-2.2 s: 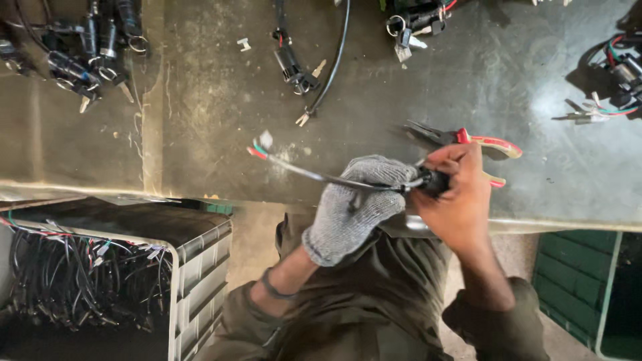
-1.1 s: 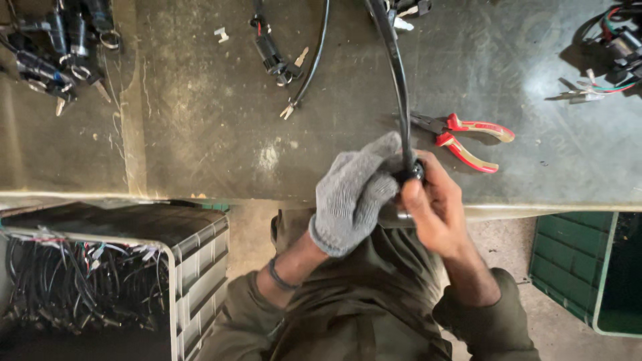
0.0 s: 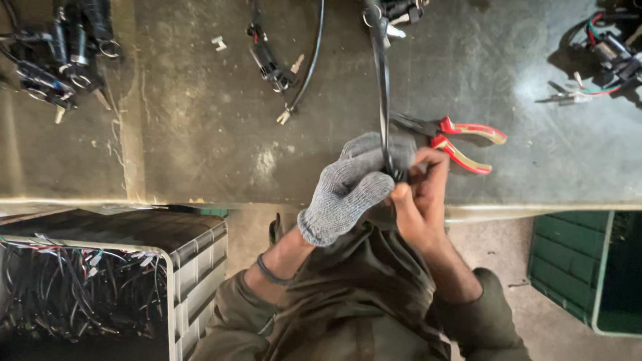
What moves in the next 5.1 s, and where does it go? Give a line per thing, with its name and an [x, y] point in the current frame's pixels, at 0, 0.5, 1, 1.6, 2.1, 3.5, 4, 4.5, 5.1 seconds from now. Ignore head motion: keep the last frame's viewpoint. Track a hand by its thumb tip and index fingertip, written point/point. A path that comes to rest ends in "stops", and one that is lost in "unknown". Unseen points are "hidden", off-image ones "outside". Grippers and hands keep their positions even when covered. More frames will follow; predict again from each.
red and yellow long-nose pliers: [441, 134] [443, 136] [420, 185] [414, 187] [421, 191] [438, 130] [444, 122] stops
ignition switch with black cable: [385, 115] [433, 123] [463, 177] [423, 134] [431, 132] [413, 121] hidden hidden hidden
left hand: [389, 186]/[397, 168] [378, 183]/[390, 169] [394, 224]/[408, 184] [397, 213]/[380, 153] [392, 204]/[383, 151] [392, 195]/[358, 129] [376, 190]/[366, 142] [354, 175]/[344, 137] [358, 165]/[365, 136]
right hand: [402, 189]/[405, 168] [431, 153]/[462, 129] [400, 181]/[414, 162] [405, 191]/[403, 165] [411, 190]/[427, 182] [402, 158]/[439, 124] unknown

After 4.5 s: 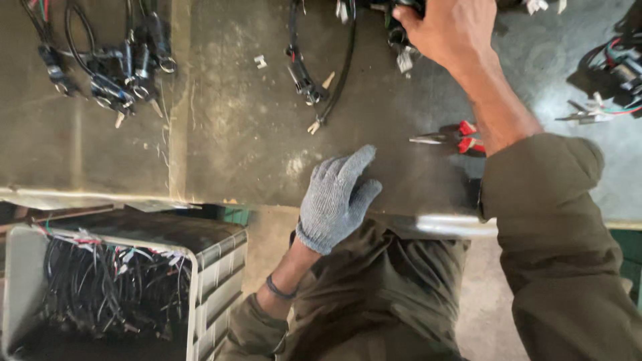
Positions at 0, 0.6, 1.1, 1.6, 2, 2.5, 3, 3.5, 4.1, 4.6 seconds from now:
ignition switch with black cable: hidden [375, 132] [374, 192] [377, 171] [518, 267] [479, 194] [361, 147] [350, 203] [349, 198] [356, 204]
left hand: [375, 186]/[368, 149] [381, 174]/[388, 148] [400, 187]/[416, 172] [377, 173]/[393, 183] [477, 289]/[480, 282] [431, 209]/[419, 192] [389, 174]/[382, 149] [405, 214]/[398, 194] [414, 213]/[398, 195] [419, 216]/[408, 193]

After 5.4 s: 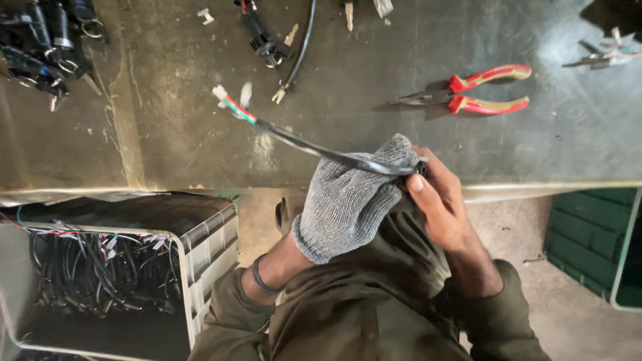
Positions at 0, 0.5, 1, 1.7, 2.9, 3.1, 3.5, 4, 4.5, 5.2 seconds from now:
red and yellow long-nose pliers: [456, 94] [456, 94] [456, 94] [456, 94] [424, 169] [427, 167] [430, 177] [429, 184] [431, 186] [455, 85]
ignition switch with black cable: [346, 159] [338, 156] [332, 222] [371, 98] [423, 132] [421, 120] [426, 131] [447, 136] [446, 157] [475, 128]
left hand: [397, 191]/[402, 158] [388, 192]/[398, 161] [380, 233]/[397, 200] [390, 168]/[396, 128] [379, 200]/[374, 139] [391, 209]/[376, 141] [402, 201]/[384, 145] [386, 188]/[394, 151] [401, 230]/[415, 166] [417, 189]/[418, 121]
right hand: [416, 179]/[398, 161] [393, 182]/[375, 163] [400, 217]/[375, 205] [411, 164]/[430, 133] [402, 159]/[426, 157] [410, 169]/[420, 150] [414, 173]/[432, 159] [413, 183]/[430, 170] [398, 179]/[411, 161] [434, 138]/[447, 109]

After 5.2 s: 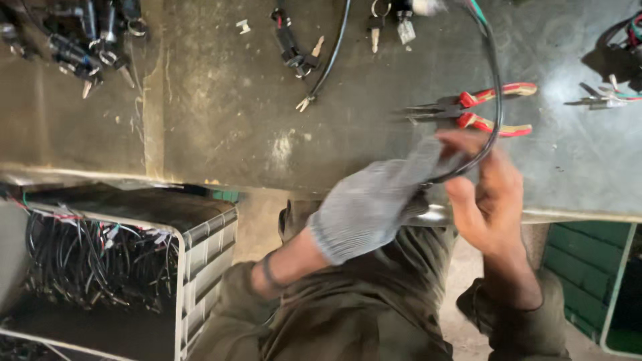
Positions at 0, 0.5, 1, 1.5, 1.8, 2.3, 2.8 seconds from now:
ignition switch with black cable: hidden hidden hidden [451, 161] [413, 166] [399, 126] [509, 238]
left hand: [422, 205]/[429, 140] [382, 166]/[374, 117] [372, 150]/[352, 105] [424, 188]/[412, 153] [402, 153]/[408, 134] [398, 137]/[413, 128] [490, 271]/[481, 224]
right hand: [442, 158]/[455, 133] outside outside [507, 128]/[481, 120] [425, 193]/[399, 184] [400, 177]/[403, 167] [597, 211]/[617, 163]

